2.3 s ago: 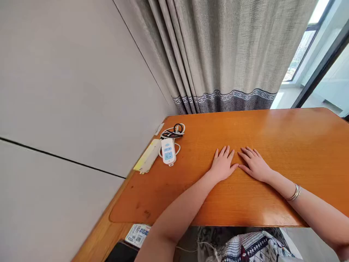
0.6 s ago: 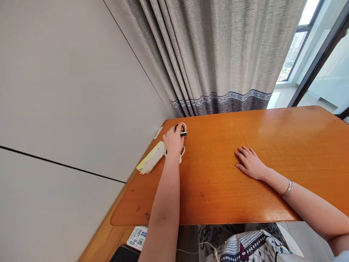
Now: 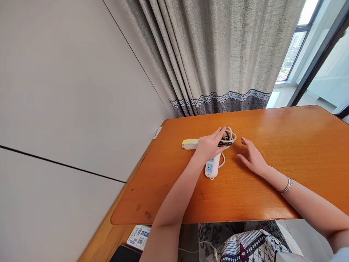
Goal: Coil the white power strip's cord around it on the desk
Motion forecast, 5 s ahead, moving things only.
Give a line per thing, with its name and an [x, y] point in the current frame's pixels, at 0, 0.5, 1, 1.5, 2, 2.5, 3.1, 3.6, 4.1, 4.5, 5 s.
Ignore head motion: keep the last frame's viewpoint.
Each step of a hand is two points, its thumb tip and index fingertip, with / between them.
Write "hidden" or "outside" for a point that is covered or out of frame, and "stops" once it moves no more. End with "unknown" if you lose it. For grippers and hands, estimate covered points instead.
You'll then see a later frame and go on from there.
yellowed power strip with black cord: [195, 144] [201, 145] [202, 144] [201, 145] [201, 145] [202, 145] [200, 145] [197, 144] [194, 146] [205, 138] [199, 140]
white power strip with blue sockets and white cord: [212, 164] [216, 170] [216, 172] [217, 173] [218, 174] [221, 172] [223, 168] stops
left hand: [224, 144]/[225, 128] [233, 152]/[245, 142] [236, 148]/[238, 144] [238, 150]/[242, 144] [238, 154]/[244, 149] [235, 150]/[238, 138] [226, 146]/[227, 145] [217, 142]/[221, 138] [216, 142]/[215, 137] [205, 128]/[206, 125] [189, 123]/[193, 119]
right hand: [238, 155]/[240, 137] [241, 153]/[235, 146] [242, 152]/[237, 147] [243, 147]/[243, 146] [243, 144]/[242, 147] [263, 134]/[258, 134] [280, 130]/[280, 128] [270, 142]/[266, 146] [264, 143]/[244, 141] [248, 154]/[244, 158] [250, 163]/[250, 163]

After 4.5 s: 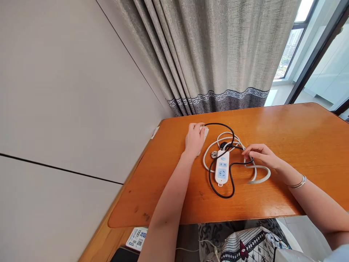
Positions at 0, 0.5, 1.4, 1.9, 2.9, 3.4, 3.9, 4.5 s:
yellowed power strip with black cord: [203, 138] [197, 140] [207, 150] [215, 164] [201, 152] [208, 164] [222, 196] [223, 191]
left hand: [203, 128]/[204, 124] [187, 122]/[190, 119] [205, 126]/[206, 127] [221, 139]/[218, 143] [160, 108]/[170, 118] [201, 124]/[205, 131] [223, 139]/[223, 156] [221, 136]/[219, 155]
right hand: [247, 153]/[243, 157] [249, 161]/[249, 162] [261, 134]/[254, 134] [252, 115]/[251, 124] [217, 161]/[214, 155] [227, 158]/[220, 158] [234, 142]/[227, 130] [238, 128]/[231, 130]

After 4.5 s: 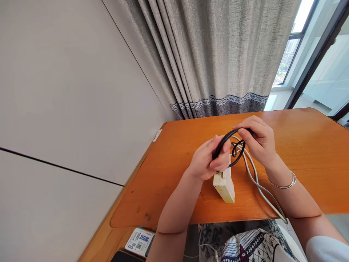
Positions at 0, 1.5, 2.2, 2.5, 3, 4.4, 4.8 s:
yellowed power strip with black cord: [224, 185] [214, 168] [223, 181] [218, 197] [216, 184] [218, 176] [213, 168]
left hand: [223, 133]/[221, 153] [199, 146]/[206, 148] [215, 148]/[226, 150] [231, 137]/[232, 150] [223, 129]/[218, 146] [198, 119]/[198, 136] [162, 114]/[179, 133]
right hand: [238, 128]/[232, 131] [223, 160]/[217, 147] [238, 160]/[224, 158] [230, 144]/[226, 132] [232, 138]/[226, 129] [227, 133]/[219, 132] [223, 148]/[220, 134]

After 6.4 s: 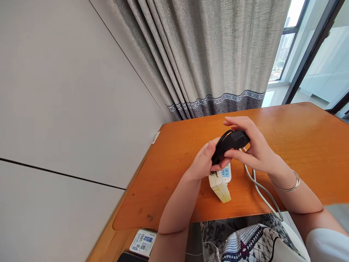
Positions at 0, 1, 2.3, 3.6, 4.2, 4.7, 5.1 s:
yellowed power strip with black cord: [220, 188] [218, 177] [224, 128] [228, 123] [235, 117] [234, 118] [267, 109]
left hand: [218, 140]/[229, 154] [181, 117]/[192, 137] [205, 116]/[207, 135] [201, 118]/[214, 119] [231, 133]/[219, 115] [231, 132]/[218, 115] [225, 132]/[218, 119]
right hand: [224, 153]/[220, 119] [226, 126]/[215, 121] [228, 128]/[220, 126] [231, 119]/[226, 123] [238, 112]/[234, 115] [236, 113]/[233, 118] [269, 105]/[267, 107]

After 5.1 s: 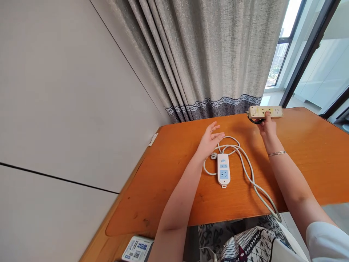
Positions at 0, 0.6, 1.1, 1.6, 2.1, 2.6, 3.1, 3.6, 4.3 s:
yellowed power strip with black cord: [265, 112] [283, 122] stops
white power strip with blue sockets and white cord: [224, 169] [224, 169] [224, 169] [224, 169] [224, 169] [223, 166] [222, 163] [222, 158] [226, 170]
left hand: [225, 134]/[218, 121] [229, 139]/[224, 127] [231, 143]/[228, 129] [219, 140]/[221, 138] [220, 148]/[220, 150] [215, 136]/[217, 137] [206, 129]/[207, 135] [229, 165]/[224, 166] [224, 139]/[224, 152]
right hand: [267, 108]/[264, 111] [281, 118]/[282, 121] [281, 121]/[287, 127] [271, 117]/[270, 119] [228, 140]/[225, 143] [226, 146]/[225, 148] [233, 144]/[235, 143] [232, 128]/[232, 131] [238, 126]/[237, 125]

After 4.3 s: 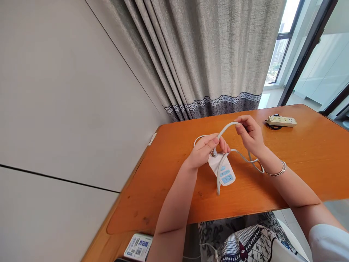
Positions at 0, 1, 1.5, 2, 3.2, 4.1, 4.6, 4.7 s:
white power strip with blue sockets and white cord: [222, 169] [175, 144] [147, 145] [154, 146] [176, 152] [216, 165] [223, 172] [223, 172]
left hand: [220, 137]/[221, 151] [84, 140]/[117, 138] [40, 168]/[62, 155] [4, 168]/[86, 145] [122, 122]/[142, 131] [227, 137]/[227, 150] [228, 142]/[229, 155] [228, 143]/[230, 155]
right hand: [235, 124]/[234, 123] [238, 135]/[233, 128] [240, 138]/[243, 137] [237, 128]/[239, 135] [216, 143]/[213, 145] [231, 142]/[222, 138] [238, 128]/[228, 128] [237, 128]/[229, 129]

